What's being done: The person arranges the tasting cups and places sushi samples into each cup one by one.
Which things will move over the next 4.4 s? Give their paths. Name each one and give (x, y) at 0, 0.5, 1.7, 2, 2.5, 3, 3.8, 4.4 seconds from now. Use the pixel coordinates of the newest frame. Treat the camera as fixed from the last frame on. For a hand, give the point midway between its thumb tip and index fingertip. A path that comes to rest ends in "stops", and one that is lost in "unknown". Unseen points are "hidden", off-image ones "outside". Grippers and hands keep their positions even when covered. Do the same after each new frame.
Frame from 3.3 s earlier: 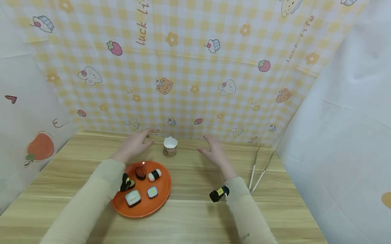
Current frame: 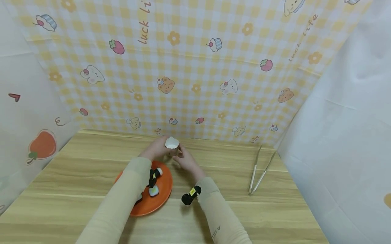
stack of paper tasting cups: (172, 147) (173, 148) (180, 151) (184, 152) (189, 156) (193, 160) (197, 163) (203, 167)
left hand: (170, 144) (172, 145) (180, 151) (182, 152) (187, 156) (191, 160) (197, 164) (197, 160)
right hand: (173, 149) (174, 150) (180, 153) (183, 153) (188, 157) (192, 161) (196, 164) (201, 168)

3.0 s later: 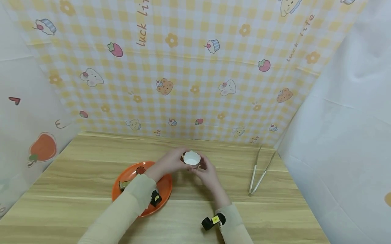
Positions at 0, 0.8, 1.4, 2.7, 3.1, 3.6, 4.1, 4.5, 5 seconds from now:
stack of paper tasting cups: (192, 161) (196, 164) (202, 168) (204, 170) (204, 172) (204, 174) (206, 172) stops
green paper tasting cup: hidden hidden hidden (204, 168) (204, 168) (204, 166) (202, 159) (197, 156) (190, 153)
left hand: (191, 161) (196, 165) (196, 161) (193, 165) (194, 164) (194, 162) (191, 156) (186, 152) (178, 150)
right hand: (191, 162) (195, 165) (201, 169) (203, 171) stops

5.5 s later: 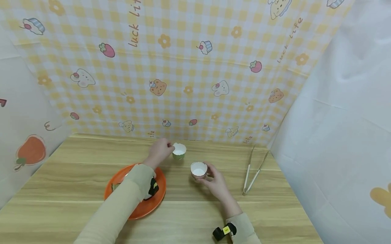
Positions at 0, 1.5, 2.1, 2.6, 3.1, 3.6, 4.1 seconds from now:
left hand: (166, 150) (161, 156) (162, 155) (166, 153) (171, 153) (179, 155) (187, 158)

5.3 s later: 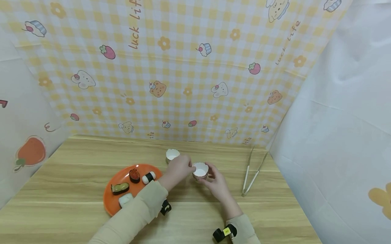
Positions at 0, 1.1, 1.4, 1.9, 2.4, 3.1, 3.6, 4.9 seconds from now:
pink paper tasting cup: hidden (200, 170) (200, 170) (201, 170) (201, 169) (199, 161) (196, 154) (191, 154)
left hand: (190, 170) (188, 172) (189, 172) (189, 170) (189, 168) (187, 161) (183, 154) (180, 155)

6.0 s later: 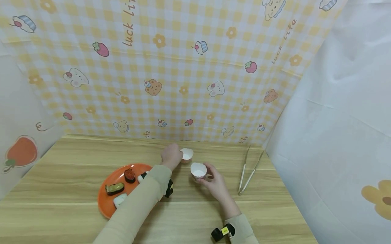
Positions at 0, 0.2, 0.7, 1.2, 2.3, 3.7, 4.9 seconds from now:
stack of paper tasting cups: (199, 171) (198, 171) (198, 172) (199, 172) (199, 171) (202, 176) (201, 180)
left hand: (176, 156) (176, 156) (176, 156) (175, 157) (183, 159) (191, 171) (189, 176)
right hand: (198, 172) (198, 173) (198, 172) (198, 173) (199, 172) (201, 177) (200, 180)

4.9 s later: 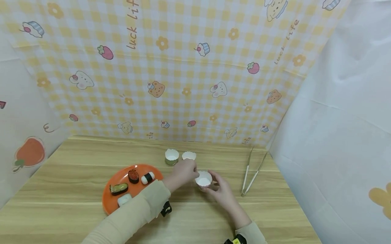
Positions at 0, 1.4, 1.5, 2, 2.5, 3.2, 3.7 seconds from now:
pink paper tasting cup: (204, 179) (205, 176) (205, 174) (206, 168) (204, 160) stops
left hand: (192, 177) (194, 169) (195, 168) (196, 162) (193, 157) stops

